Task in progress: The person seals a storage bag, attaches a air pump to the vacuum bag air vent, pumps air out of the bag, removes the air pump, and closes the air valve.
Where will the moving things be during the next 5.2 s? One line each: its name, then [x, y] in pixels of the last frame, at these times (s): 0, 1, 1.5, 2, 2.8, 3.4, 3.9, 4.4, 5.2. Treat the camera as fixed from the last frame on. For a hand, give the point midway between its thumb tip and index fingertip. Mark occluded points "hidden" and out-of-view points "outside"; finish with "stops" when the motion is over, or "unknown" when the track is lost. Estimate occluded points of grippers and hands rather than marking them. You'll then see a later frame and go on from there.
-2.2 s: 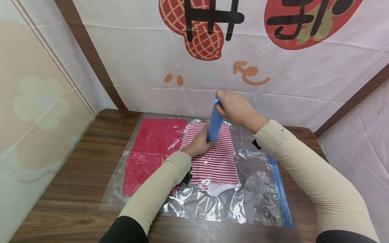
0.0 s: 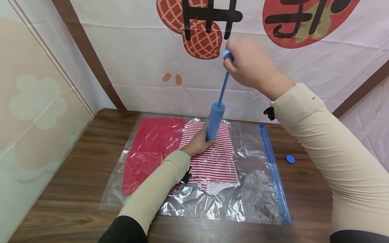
right hand: [220, 59] [211, 100] [210, 103] [210, 101] [217, 72] [221, 48] [221, 49] [219, 62] [212, 95]

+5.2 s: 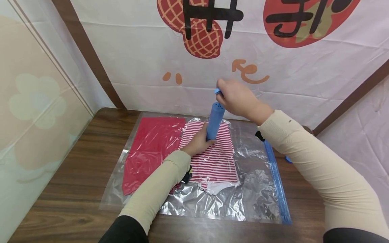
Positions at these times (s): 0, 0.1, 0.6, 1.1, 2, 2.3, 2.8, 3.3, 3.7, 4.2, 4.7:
right hand: [213, 94] [213, 96] [210, 103] [210, 102] [217, 72] [219, 61] [222, 47] [222, 45] [218, 62] [212, 89] [210, 102]

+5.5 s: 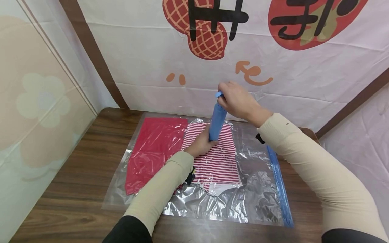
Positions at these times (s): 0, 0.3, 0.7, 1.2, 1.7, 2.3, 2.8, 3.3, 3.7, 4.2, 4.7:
right hand: [215, 97] [217, 88] [218, 74] [222, 59] [224, 48] [221, 46] [221, 58] [213, 88] [210, 102] [208, 104] [209, 106]

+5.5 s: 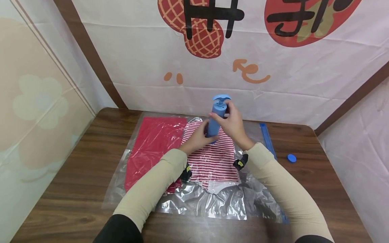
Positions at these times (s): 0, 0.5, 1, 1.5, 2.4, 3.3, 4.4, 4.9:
left hand: [208, 128] [209, 125] [208, 125] [208, 126] [202, 122] stops
right hand: [207, 109] [206, 110] [205, 110] [210, 110] [211, 112] stops

